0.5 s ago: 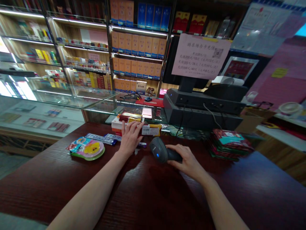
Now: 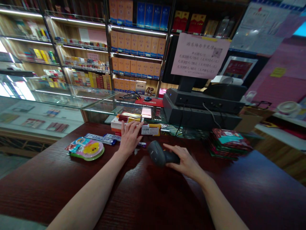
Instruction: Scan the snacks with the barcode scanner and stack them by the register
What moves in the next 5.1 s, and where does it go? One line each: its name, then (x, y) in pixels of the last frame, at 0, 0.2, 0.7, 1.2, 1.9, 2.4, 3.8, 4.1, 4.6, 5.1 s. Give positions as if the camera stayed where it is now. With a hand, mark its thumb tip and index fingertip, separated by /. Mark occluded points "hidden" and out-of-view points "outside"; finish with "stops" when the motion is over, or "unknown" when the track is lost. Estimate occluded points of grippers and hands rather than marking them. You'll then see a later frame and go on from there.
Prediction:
black barcode scanner: (161, 155) (157, 161) (150, 162) (147, 163) (150, 163) stops
red and yellow snack packet: (149, 130) (149, 130) (150, 129) (150, 130) (159, 138) (158, 138) (166, 133) (173, 132) (197, 142) (227, 161)
left hand: (141, 135)/(143, 122) (141, 135)/(143, 122) (142, 135)/(143, 122) (142, 135)/(144, 122) (146, 138)/(153, 127) (146, 140)/(151, 125) (149, 132)/(151, 130) (152, 134)/(157, 126) (170, 148)/(176, 132) (196, 167)/(204, 150)
right hand: (167, 164)/(163, 146) (164, 169)/(159, 150) (157, 169)/(154, 154) (153, 170)/(152, 153) (168, 143)/(167, 138) (166, 143)/(165, 141) (173, 143)/(173, 134) (180, 142)/(182, 130) (200, 150)/(201, 138) (225, 166)/(224, 153)

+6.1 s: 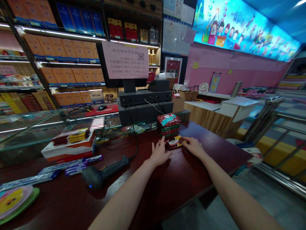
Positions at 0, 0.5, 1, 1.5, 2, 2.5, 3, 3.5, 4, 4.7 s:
left hand: (171, 153)/(165, 136) (173, 154)/(164, 136) (175, 156)/(166, 139) (175, 156)/(165, 139) (166, 156)/(160, 139) (144, 145)/(147, 141) (113, 143)/(116, 145) (82, 145)/(85, 144) (68, 145)/(68, 141) (67, 144)/(51, 135)
right hand: (182, 142)/(182, 138) (182, 141)/(182, 138) (182, 140)/(182, 138) (182, 140)/(183, 137) (179, 141)/(176, 138) (157, 141)/(154, 139) (134, 142)/(130, 141) (113, 143)/(109, 142) (94, 142)/(91, 140) (82, 146)/(82, 129)

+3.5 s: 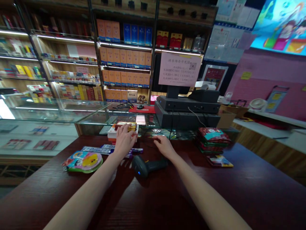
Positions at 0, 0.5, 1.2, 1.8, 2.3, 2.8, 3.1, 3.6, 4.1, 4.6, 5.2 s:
red and yellow snack packet: (126, 125) (126, 125) (126, 127) (137, 129) (153, 136) (151, 138) (150, 138) (151, 141) (150, 142) (150, 143) (147, 145)
left hand: (136, 135)/(137, 135) (125, 132)/(124, 129) (124, 131)/(116, 122) (133, 136)/(126, 125) (145, 146)/(142, 134) (141, 145)/(139, 137) (139, 144)/(139, 138) (139, 146)/(142, 142) (138, 143)/(139, 138) (142, 150)/(141, 132) (139, 150)/(139, 133)
right hand: (155, 141)/(151, 139) (142, 136)/(140, 133) (133, 136)/(135, 123) (145, 138)/(146, 127) (165, 144)/(164, 137) (162, 146)/(161, 141) (162, 146)/(160, 143) (164, 146)/(161, 144) (162, 144)/(159, 141) (161, 141)/(161, 138) (159, 142)/(157, 139)

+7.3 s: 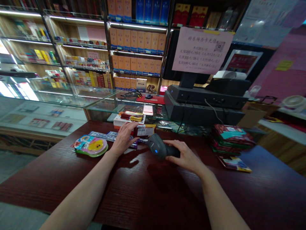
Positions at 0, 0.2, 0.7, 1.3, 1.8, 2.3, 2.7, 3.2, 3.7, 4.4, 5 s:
black barcode scanner: (162, 148) (162, 149) (162, 150) (160, 154) (153, 159) stops
red and yellow snack packet: (144, 130) (144, 130) (144, 130) (144, 130) (146, 130) (149, 131) (153, 134) (155, 135) (154, 134) (157, 134) (158, 133)
left hand: (138, 137)/(138, 123) (137, 136)/(138, 123) (137, 136)/(137, 123) (138, 136)/(138, 123) (139, 137)/(139, 124) (141, 138)/(141, 125) (145, 140)/(146, 127) (145, 140)/(147, 124) (144, 137)/(142, 129) (143, 130)/(141, 125) (147, 140)/(146, 125)
right hand: (167, 157)/(163, 143) (168, 158)/(163, 145) (168, 159)/(164, 147) (166, 162)/(160, 148) (159, 168)/(154, 154) (160, 155)/(157, 145) (166, 139)/(166, 130) (166, 138)/(165, 133) (166, 138)/(166, 135) (170, 140)/(166, 135) (172, 140)/(169, 132)

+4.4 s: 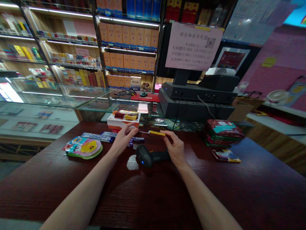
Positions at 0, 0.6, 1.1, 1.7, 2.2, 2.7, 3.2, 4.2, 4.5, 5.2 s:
red and yellow snack packet: (152, 132) (153, 131) (151, 132) (154, 133) (161, 132) (178, 138) (205, 150) (224, 155) stops
left hand: (137, 128)/(136, 123) (142, 139)/(141, 124) (140, 140)/(139, 124) (143, 139)/(143, 123) (147, 139)/(152, 124) (163, 142)/(170, 129) (191, 153)/(196, 140) (220, 161)/(214, 148) (222, 160)/(213, 148) (221, 158)/(213, 147)
right hand: (165, 137)/(161, 133) (167, 137)/(164, 129) (163, 139)/(164, 127) (166, 141)/(166, 126) (172, 140)/(172, 125) (190, 146)/(190, 132) (217, 159)/(217, 145) (237, 167)/(228, 150) (236, 165)/(229, 149) (233, 162)/(228, 147)

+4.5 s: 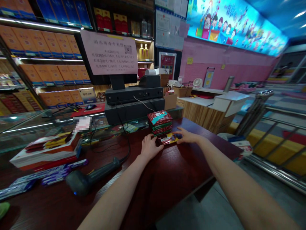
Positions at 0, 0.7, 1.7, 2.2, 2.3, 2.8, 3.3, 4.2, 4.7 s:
left hand: (163, 146)/(158, 138) (163, 145)/(158, 137) (156, 145)/(153, 137) (139, 144)/(140, 145) (135, 145)/(136, 146) (105, 146)/(107, 147) (72, 151)/(75, 152) (35, 153)/(23, 145) (37, 151)/(24, 144)
right hand: (177, 143)/(172, 133) (175, 142)/(171, 131) (175, 145)/(170, 135) (157, 149)/(151, 140) (152, 149)/(146, 141) (127, 151)/(120, 145) (104, 154)/(95, 150) (73, 150)/(64, 141) (66, 151)/(60, 136)

